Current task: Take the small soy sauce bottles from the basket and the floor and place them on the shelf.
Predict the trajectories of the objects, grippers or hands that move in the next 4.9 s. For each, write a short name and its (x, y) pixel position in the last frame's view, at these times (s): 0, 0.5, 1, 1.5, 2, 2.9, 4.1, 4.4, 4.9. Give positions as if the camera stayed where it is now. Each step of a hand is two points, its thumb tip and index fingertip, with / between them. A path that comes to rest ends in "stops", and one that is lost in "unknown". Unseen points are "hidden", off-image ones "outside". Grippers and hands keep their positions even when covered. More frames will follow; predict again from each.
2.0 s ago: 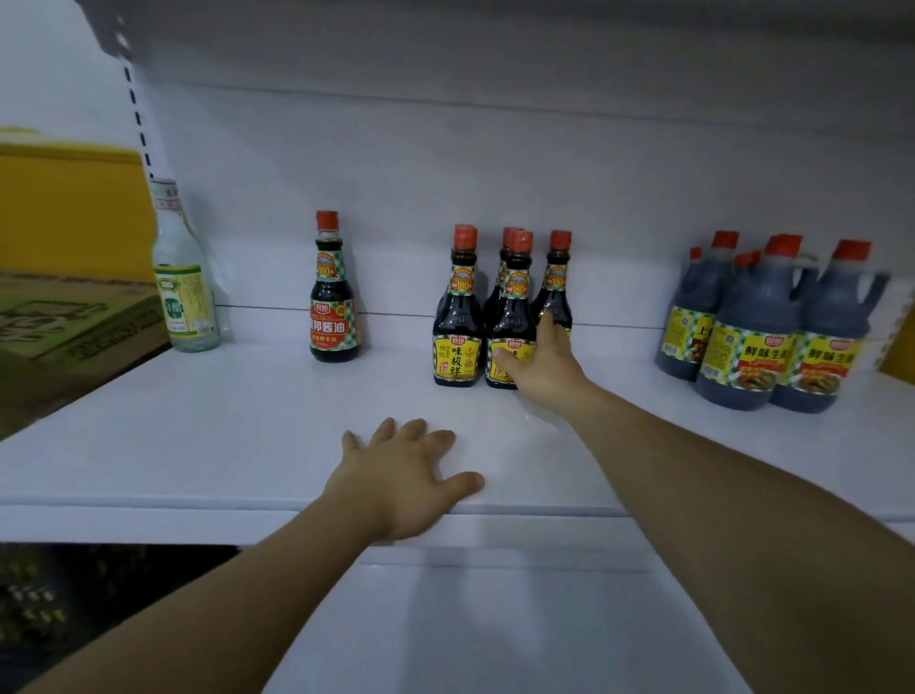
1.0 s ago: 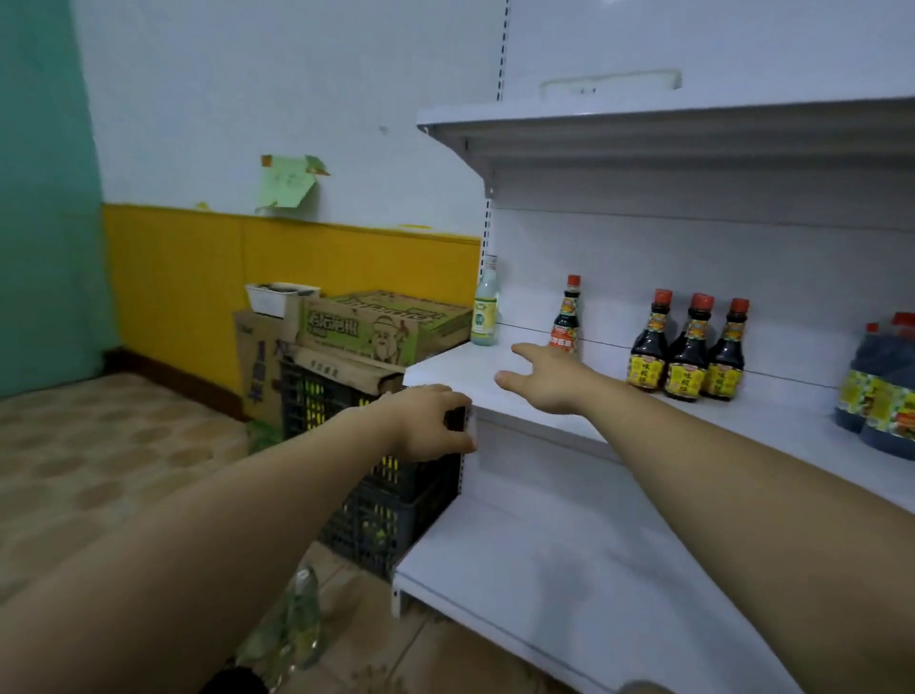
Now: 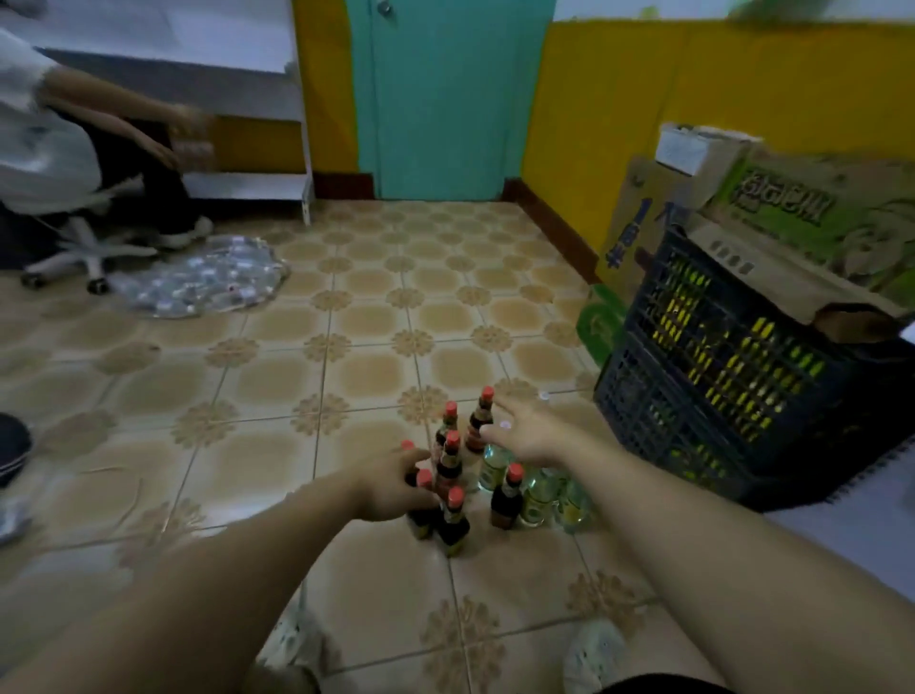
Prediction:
small yellow-label soy sauce bottle: (452, 524) (452, 524) (449, 519) (477, 440) (639, 265) hidden hidden hidden hidden
left hand: (438, 496)/(427, 445) (447, 528)/(432, 495) (443, 545)/(432, 505) (479, 500)/(451, 419) (622, 377)/(613, 278) unknown
right hand: (477, 422)/(495, 394) (454, 492)/(468, 470) (450, 507)/(455, 497) (478, 384)/(484, 377) (626, 214)/(667, 106) unknown

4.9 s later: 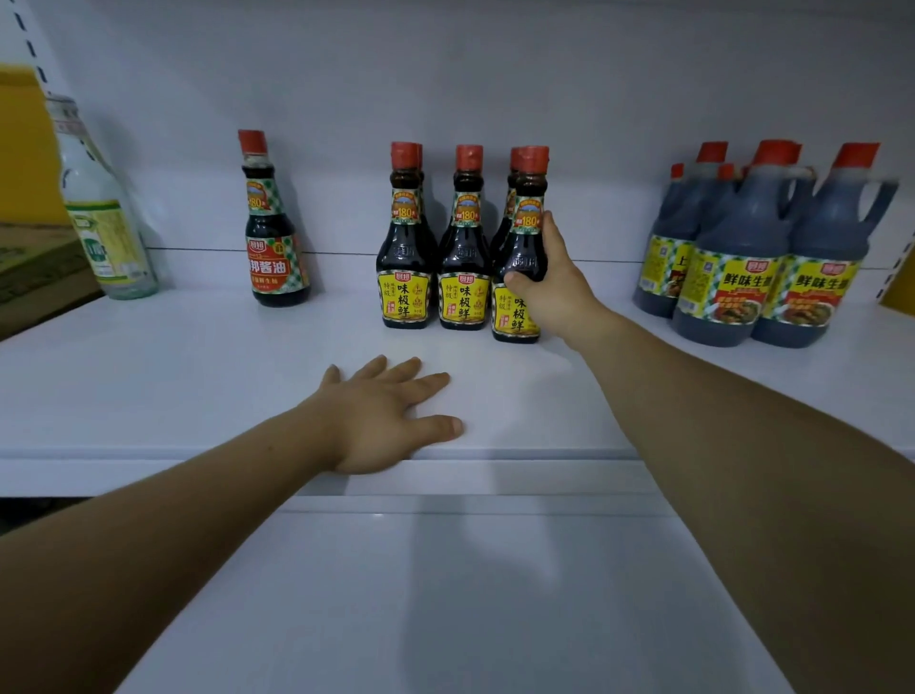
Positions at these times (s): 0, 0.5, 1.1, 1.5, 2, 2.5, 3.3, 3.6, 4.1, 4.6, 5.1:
small yellow-label soy sauce bottle: (522, 258) (519, 254) (516, 240) stops
left hand: (456, 417)/(450, 368) (456, 419)/(451, 369) (454, 413)/(446, 364) (410, 481)/(399, 376) outside unknown
right hand: (509, 275)/(544, 212) (509, 271)/(538, 216) (484, 280)/(532, 240) (464, 316)/(504, 280) outside/(160, 308) unknown

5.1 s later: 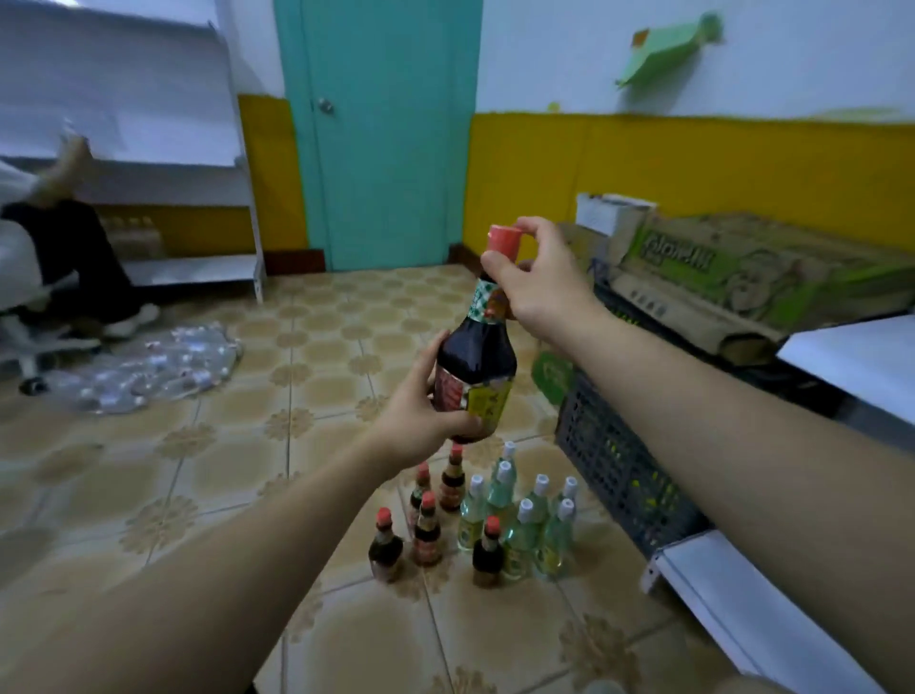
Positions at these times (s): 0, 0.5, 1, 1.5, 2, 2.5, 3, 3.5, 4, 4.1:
small yellow-label soy sauce bottle: (478, 351) (708, 241) outside hidden hidden hidden outside outside outside outside
left hand: (482, 425)/(453, 331) (693, 354)/(668, 222) outside unknown
right hand: (480, 249)/(510, 213) (704, 180)/(840, 12) outside unknown

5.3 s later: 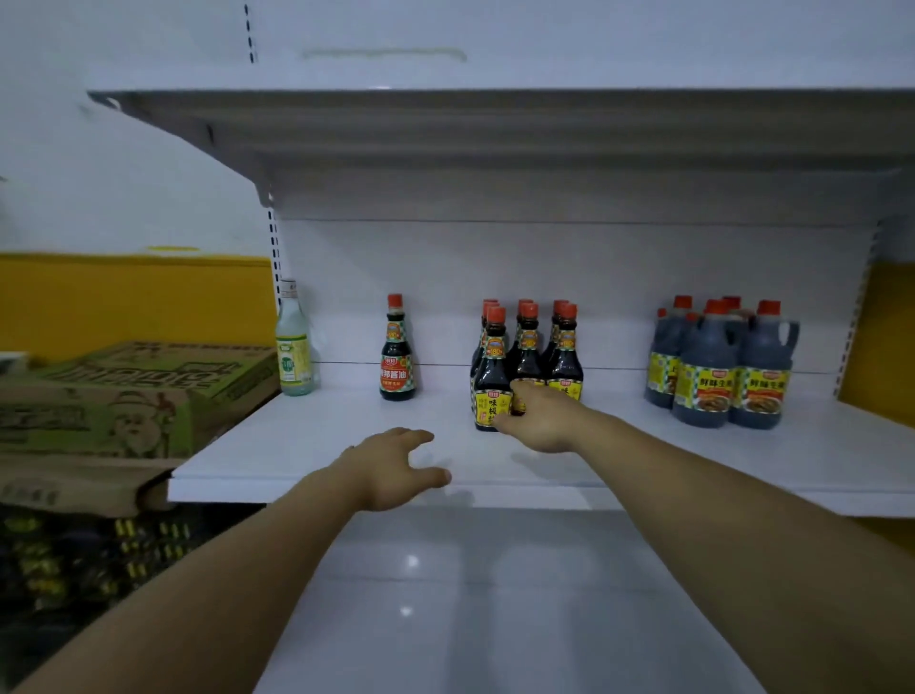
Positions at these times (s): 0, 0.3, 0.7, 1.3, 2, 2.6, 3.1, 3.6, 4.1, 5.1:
small yellow-label soy sauce bottle: hidden hidden outside outside outside outside outside outside (32, 579) (537, 439)
left hand: (451, 471)/(431, 430) (370, 543)/(354, 466) outside/(75, 649) outside outside outside outside outside outside (531, 540)/(498, 410)
right hand: (489, 416)/(508, 382) (398, 455)/(418, 391) (114, 626)/(158, 512) outside outside outside outside outside outside (486, 346)/(542, 272)

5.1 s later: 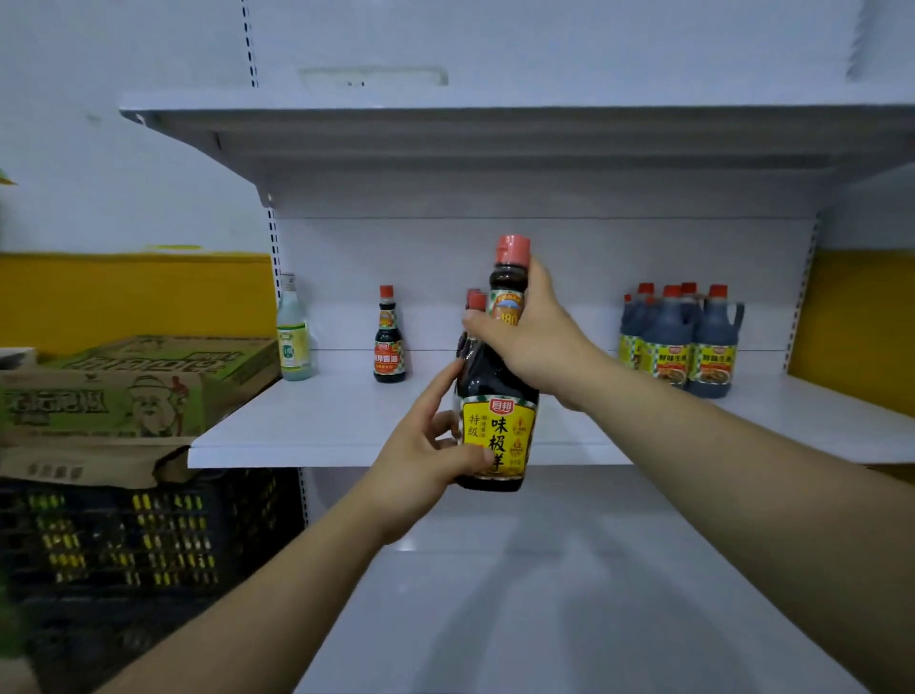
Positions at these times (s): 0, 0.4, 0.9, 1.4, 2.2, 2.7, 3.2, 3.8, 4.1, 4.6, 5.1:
small yellow-label soy sauce bottle: (499, 379) (528, 436) (524, 374) (514, 361) (512, 354) (512, 353) (512, 353) (512, 353) (512, 353) hidden hidden
left hand: (497, 455)/(471, 359) (522, 493)/(506, 416) (490, 432)/(478, 404) (490, 432)/(477, 412) (489, 432)/(478, 413) (489, 432)/(477, 413) (489, 433)/(475, 412) (369, 482)/(354, 432) (169, 634)/(141, 554) outside outside
right hand: (462, 314)/(506, 258) (511, 397)/(539, 338) (515, 350)/(543, 304) (497, 382)/(531, 343) (503, 391)/(531, 346) (483, 384)/(526, 340) (487, 385)/(525, 345) (390, 412)/(421, 361) (192, 513)/(236, 430) outside outside

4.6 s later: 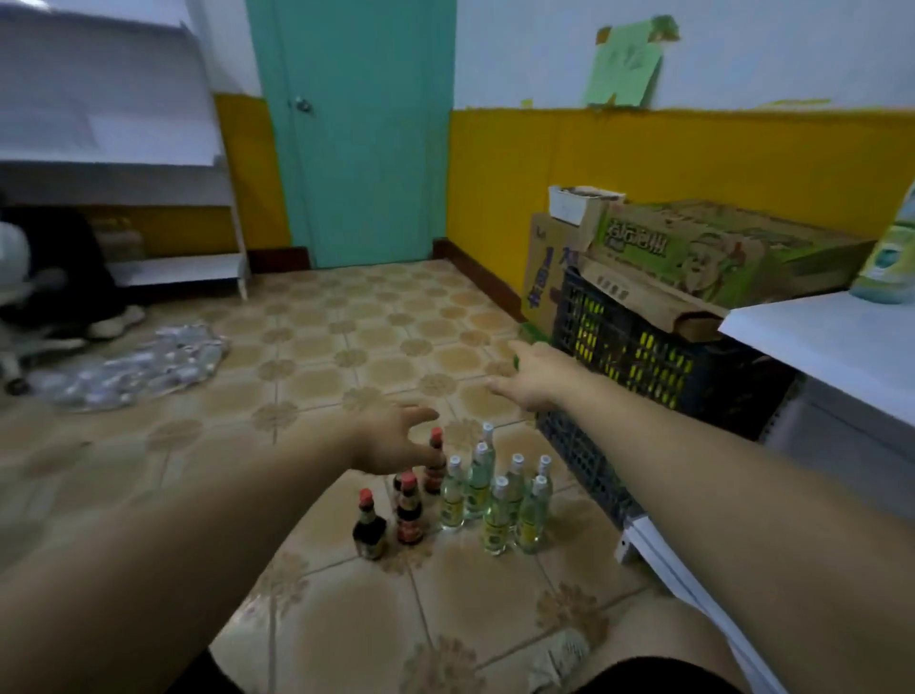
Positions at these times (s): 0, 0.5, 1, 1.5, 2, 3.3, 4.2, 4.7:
small yellow-label soy sauce bottle: (369, 527) (369, 527) (360, 513) (358, 491) (315, 326) (700, 181) hidden hidden
left hand: (446, 453)/(438, 406) (344, 529)/(333, 500) (358, 539)/(346, 519) (357, 531)/(338, 495) (342, 399)/(310, 327) (646, 321)/(593, 188) outside unknown
right hand: (479, 374)/(511, 335) (371, 466)/(390, 444) (355, 507)/(365, 489) (352, 459)/(356, 459) (329, 234)/(328, 230) (641, 94)/(667, 32) unknown

